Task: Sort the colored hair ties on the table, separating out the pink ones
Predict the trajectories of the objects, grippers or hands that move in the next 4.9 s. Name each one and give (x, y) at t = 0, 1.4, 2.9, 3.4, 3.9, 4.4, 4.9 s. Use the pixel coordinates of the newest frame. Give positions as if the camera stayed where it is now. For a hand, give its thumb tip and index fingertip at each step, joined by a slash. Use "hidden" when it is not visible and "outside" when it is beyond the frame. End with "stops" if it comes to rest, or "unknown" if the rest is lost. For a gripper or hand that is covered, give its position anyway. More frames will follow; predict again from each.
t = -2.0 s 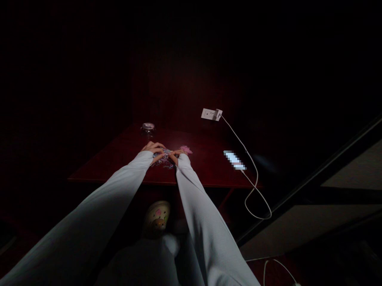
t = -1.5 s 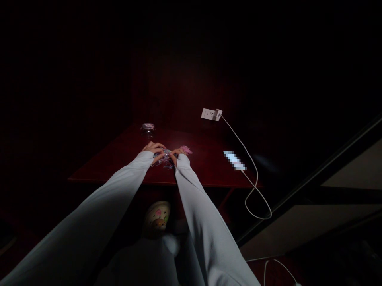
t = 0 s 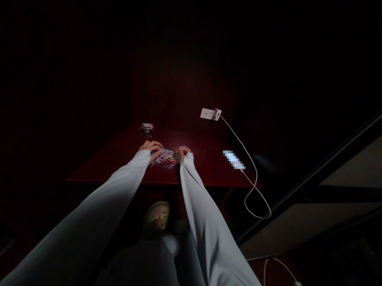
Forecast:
right hand: (178, 147)/(176, 152) (168, 159)/(168, 157) (165, 161)/(164, 160) (168, 160)/(167, 159) (169, 160)/(167, 158) (167, 160)/(166, 158) (165, 159)/(166, 158)

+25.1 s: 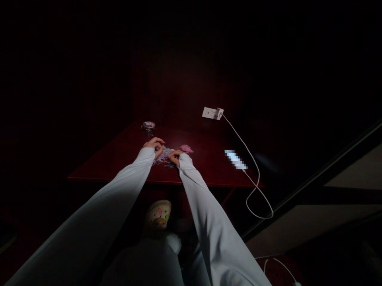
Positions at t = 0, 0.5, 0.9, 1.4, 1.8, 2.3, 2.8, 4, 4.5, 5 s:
left hand: (162, 147)/(161, 151) (159, 142)/(157, 148) (156, 141)/(155, 146) unknown
right hand: (168, 156)/(167, 159) (168, 156)/(167, 159) (169, 157)/(168, 160) (168, 157)/(168, 160) (169, 155)/(168, 157) (166, 155)/(167, 156) (167, 155)/(168, 157) (188, 152)/(188, 153) (183, 149)/(181, 153) (174, 152)/(173, 153)

